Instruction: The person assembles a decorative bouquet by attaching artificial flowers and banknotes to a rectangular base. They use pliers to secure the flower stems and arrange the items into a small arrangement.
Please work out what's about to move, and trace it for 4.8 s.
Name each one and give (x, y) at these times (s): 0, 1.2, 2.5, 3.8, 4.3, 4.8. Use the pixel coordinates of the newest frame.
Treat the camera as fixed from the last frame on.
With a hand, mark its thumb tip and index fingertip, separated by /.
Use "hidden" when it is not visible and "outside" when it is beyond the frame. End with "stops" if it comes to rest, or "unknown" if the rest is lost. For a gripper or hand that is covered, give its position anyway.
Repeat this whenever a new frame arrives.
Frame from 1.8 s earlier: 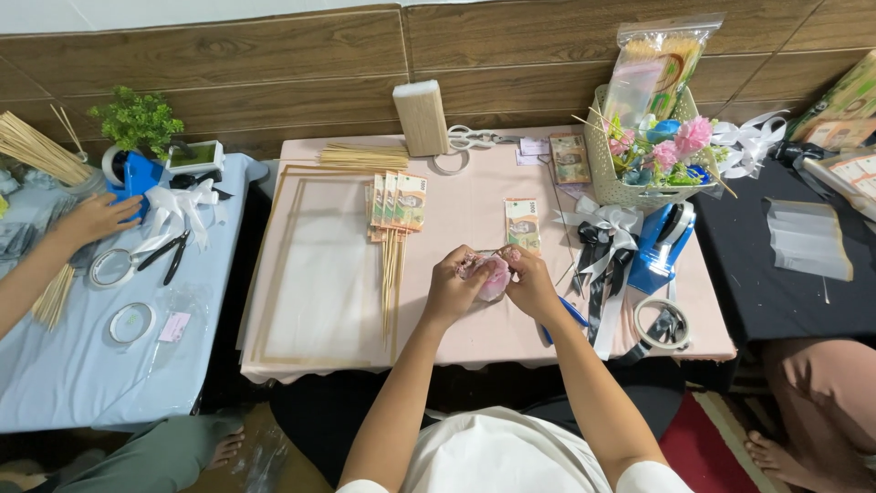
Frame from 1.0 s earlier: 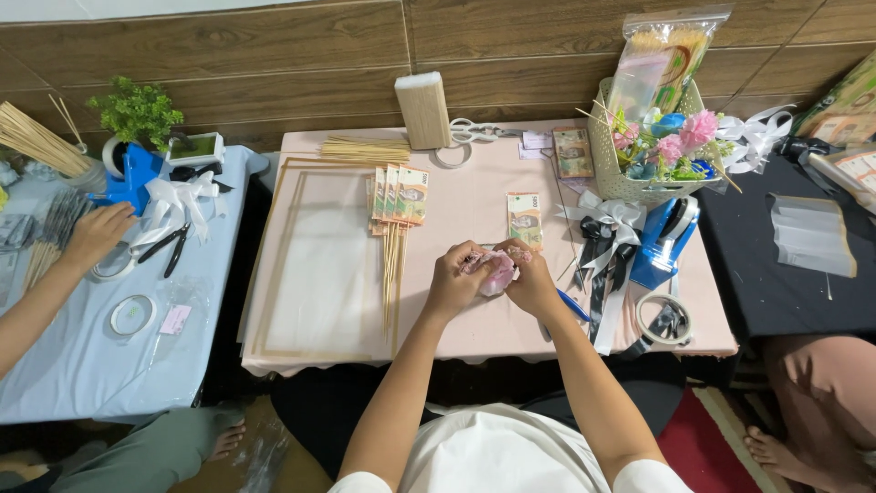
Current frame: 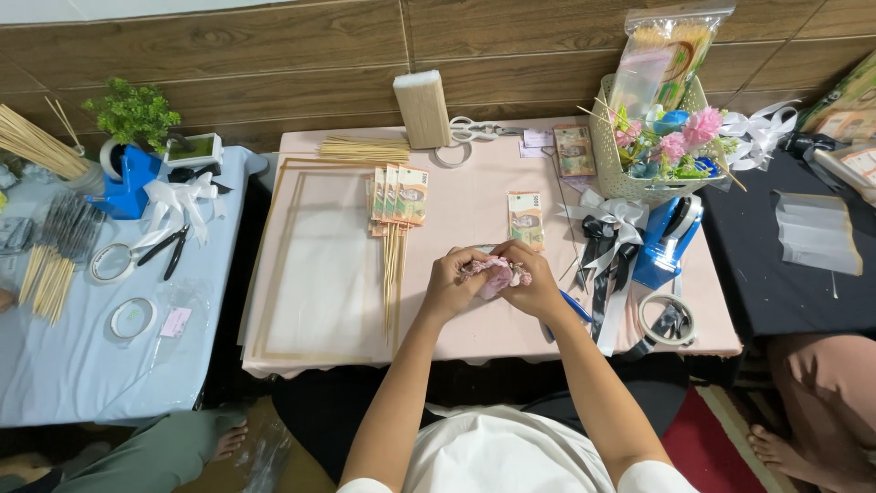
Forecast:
rectangular foam base with pink rose: (493, 275) (491, 273) (492, 274) (481, 270) stops
left hand: (498, 271)/(493, 263) (485, 266)/(483, 258) (489, 261)/(484, 254) (472, 289)/(458, 265) (470, 290)/(453, 268) (463, 292)/(457, 285)
right hand: (489, 277)/(499, 270) (516, 274)/(497, 257) (488, 287)/(500, 262) (490, 289)/(498, 260) (581, 252)/(575, 246) (709, 145)/(700, 124)

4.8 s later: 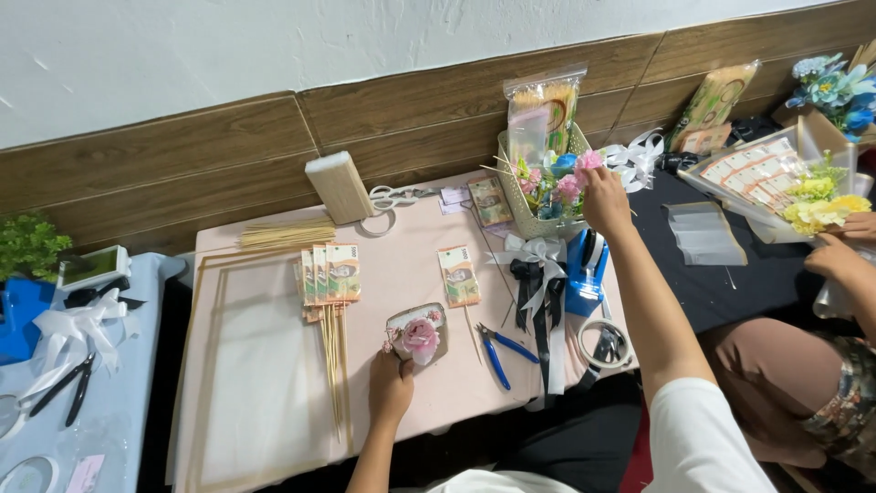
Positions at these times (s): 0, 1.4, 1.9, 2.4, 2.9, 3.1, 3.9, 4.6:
pink carnation with green sprigs: (590, 163) (472, 350) (471, 355) (469, 355) (476, 355) (497, 330) (460, 305) (449, 311)
left hand: (409, 363)/(401, 357) (408, 357)/(384, 340) (415, 358)/(383, 338) (411, 358)/(384, 339) (407, 358)/(385, 340) (408, 359)/(386, 341) stops
right hand: (593, 187)/(582, 169) (492, 347)/(481, 345) (460, 385)/(465, 384) (457, 382)/(463, 380) (466, 376)/(469, 371) (465, 355)/(465, 339) (441, 313)/(439, 305) (443, 313)/(456, 323)

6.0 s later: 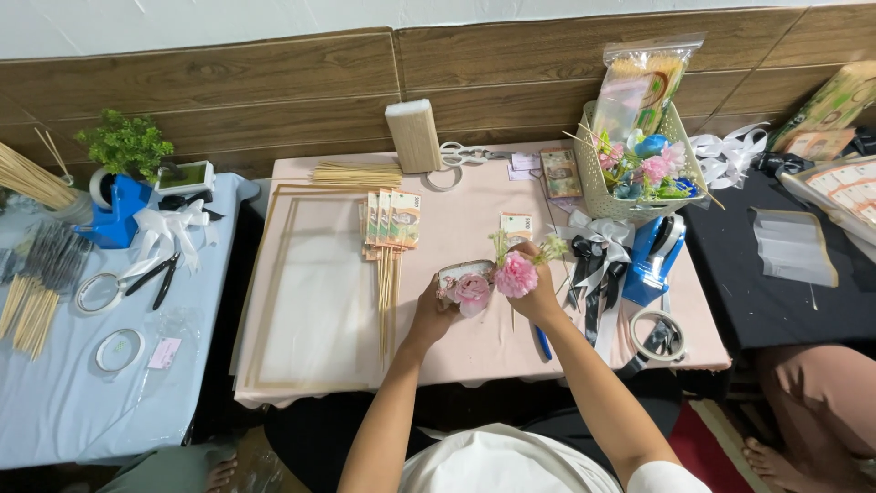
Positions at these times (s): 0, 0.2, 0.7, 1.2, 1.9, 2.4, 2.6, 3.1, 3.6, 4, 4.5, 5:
pink carnation with green sprigs: (516, 275) (513, 272) (516, 276) (511, 267) (501, 279) (501, 282) (503, 279) (498, 282) (500, 284) (499, 285) (502, 283) (494, 285)
right hand: (490, 273)/(502, 272) (506, 279)/(509, 275) (496, 278)/(499, 272) (506, 275)/(507, 270) (499, 273)/(496, 273) (496, 278)/(497, 281) (496, 270)/(500, 277) (490, 274)/(499, 282) (490, 285)/(496, 280) (500, 283)/(507, 288) (504, 296)/(527, 260) (520, 309)/(517, 298)

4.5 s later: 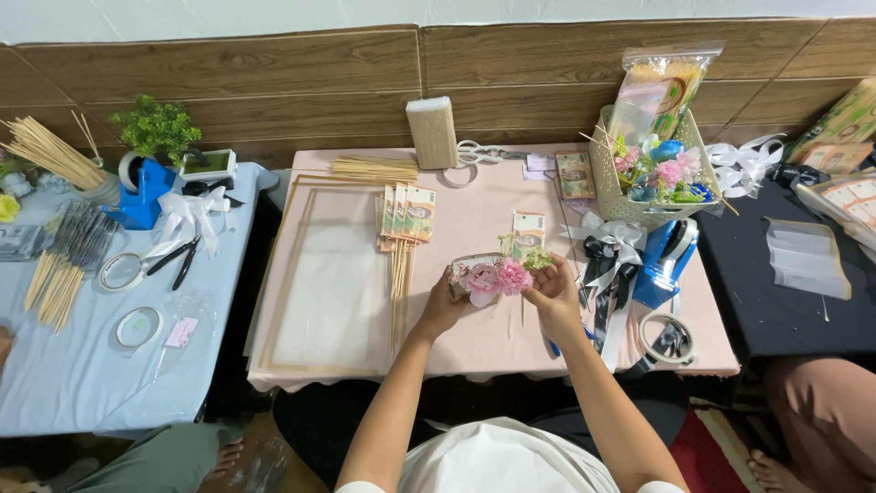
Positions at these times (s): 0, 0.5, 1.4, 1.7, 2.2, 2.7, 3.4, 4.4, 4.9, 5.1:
pink carnation with green sprigs: (669, 173) (669, 173) (677, 167) (685, 145) (643, 246) (532, 331) (388, 270) (446, 258) stops
left hand: (476, 304)/(472, 275) (471, 300)/(461, 272) (457, 305)/(462, 289) (455, 305)/(458, 290) (448, 308)/(444, 272) (497, 354)/(498, 351) (412, 285)/(415, 287) (451, 279)/(447, 276) (454, 282)/(451, 283) (450, 287)/(449, 264)
right hand: (515, 289)/(539, 254) (530, 305)/(527, 293) (679, 175)/(675, 167) (695, 147)/(695, 143) (653, 250)/(641, 251) (523, 344)/(530, 343) (527, 306)/(549, 283) (471, 301)/(485, 290) (480, 301)/(488, 288) (480, 298)/(488, 285)

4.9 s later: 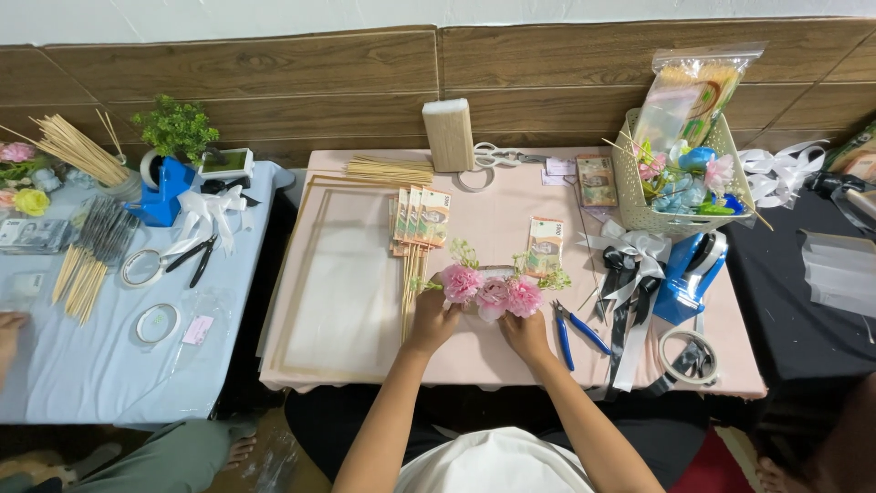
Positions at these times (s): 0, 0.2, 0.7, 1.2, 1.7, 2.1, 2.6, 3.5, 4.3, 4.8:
rectangular foam base with pink rose: (493, 293) (493, 292) (493, 291) (485, 299) (481, 300) (495, 296) (493, 295) (470, 307) (364, 343) (461, 324)
pink carnation with green sprigs: (523, 296) (522, 295) (525, 296) (531, 289) (536, 297) (527, 300) (524, 301) (501, 310) (372, 318) (497, 323)
pink carnation with green sprigs: (460, 283) (461, 278) (457, 279) (457, 282) (464, 288) (463, 289) (465, 291) (437, 303) (314, 349) (430, 313)
banknote on a bamboo skewer: (434, 218) (434, 218) (434, 218) (434, 218) (434, 218) (434, 218) (434, 218) (434, 218) (406, 217) (585, 150)
left hand: (469, 295)/(466, 296) (464, 298)/(464, 276) (460, 279)/(463, 273) (459, 271)/(457, 277) (466, 284)/(462, 286) (461, 288)/(456, 290) (473, 287)/(465, 287) (478, 332)/(466, 304) (369, 358)/(363, 344) (471, 333)/(464, 313)
right hand: (496, 310)/(504, 297) (495, 308)/(504, 295) (502, 317)/(537, 294) (483, 304)/(485, 264) (483, 304)/(483, 294) (499, 324)/(531, 298) (489, 312)/(499, 292) (478, 330)/(488, 302) (425, 285)/(425, 296) (511, 267)/(516, 263)

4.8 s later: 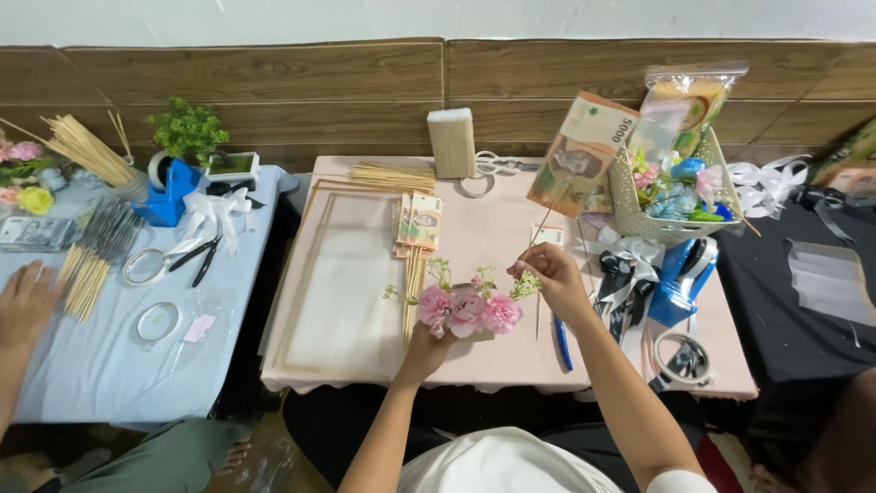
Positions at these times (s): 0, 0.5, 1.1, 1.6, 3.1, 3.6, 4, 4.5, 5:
rectangular foam base with pink rose: (467, 314) (481, 304) stops
pink carnation with green sprigs: (435, 305) (450, 297) stops
banknote on a bamboo skewer: (583, 153) (573, 195) (591, 192) (564, 215) (558, 238) (564, 226) (555, 232) (550, 244) (548, 238)
right hand: (514, 261)/(518, 258) (515, 289)/(527, 283) (515, 281)/(522, 278) (512, 287)/(515, 283) (515, 284)/(517, 277) (518, 280)/(524, 281) (515, 287)/(522, 288) (516, 288)/(517, 278) (514, 288)/(511, 276)

